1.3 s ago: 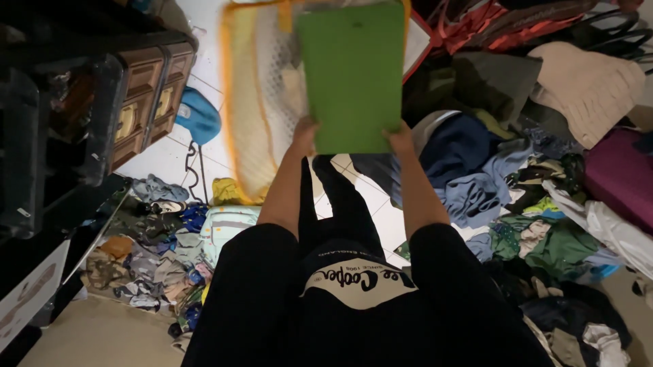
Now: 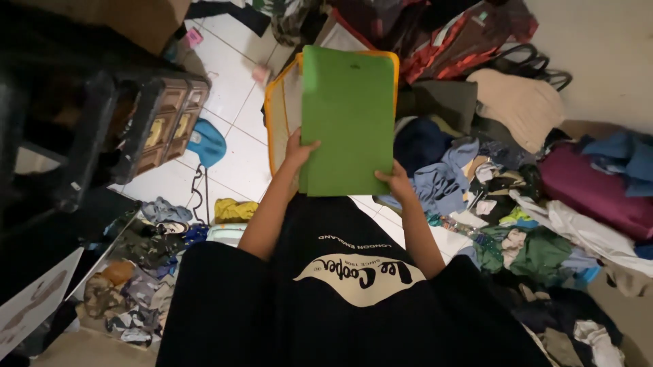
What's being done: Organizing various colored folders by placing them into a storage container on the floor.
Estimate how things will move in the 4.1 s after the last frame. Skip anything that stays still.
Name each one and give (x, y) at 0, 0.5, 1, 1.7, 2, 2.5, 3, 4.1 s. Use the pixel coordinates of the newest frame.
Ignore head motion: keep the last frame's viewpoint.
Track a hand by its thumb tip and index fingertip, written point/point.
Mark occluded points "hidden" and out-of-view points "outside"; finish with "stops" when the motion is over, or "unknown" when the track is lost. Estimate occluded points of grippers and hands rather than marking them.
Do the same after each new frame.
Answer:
green paper folder: (348, 122) (325, 120) (207, 132) (1, 143) outside outside outside outside
left hand: (320, 142)/(313, 126) (302, 162)/(289, 137) (220, 192)/(210, 169) (82, 210)/(58, 195) outside outside outside outside
right hand: (375, 173)/(378, 157) (374, 170)/(376, 148) (307, 159)/(295, 130) (155, 151)/(154, 122) (115, 116)/(108, 76) (50, 71)/(26, 18) outside outside

